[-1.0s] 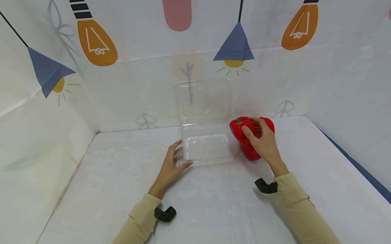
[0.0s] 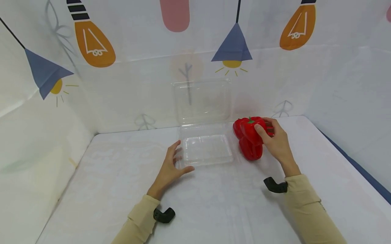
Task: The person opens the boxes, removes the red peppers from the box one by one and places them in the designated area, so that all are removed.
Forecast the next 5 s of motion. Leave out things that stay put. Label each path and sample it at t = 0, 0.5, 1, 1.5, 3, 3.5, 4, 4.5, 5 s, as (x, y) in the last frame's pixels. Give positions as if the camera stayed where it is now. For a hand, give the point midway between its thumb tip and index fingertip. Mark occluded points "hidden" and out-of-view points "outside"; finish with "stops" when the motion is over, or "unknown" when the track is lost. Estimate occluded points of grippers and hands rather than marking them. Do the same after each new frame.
red bell pepper: (255, 130) (268, 130) (275, 136) (275, 140) (275, 148) stops
clear plastic clamshell box: (206, 144) (206, 144) (206, 144) (206, 144) (208, 149) (208, 151) (212, 172) stops
left hand: (186, 155) (174, 146) (176, 147) (176, 148) stops
right hand: (262, 122) (278, 121) (283, 126) (282, 132) (282, 140) stops

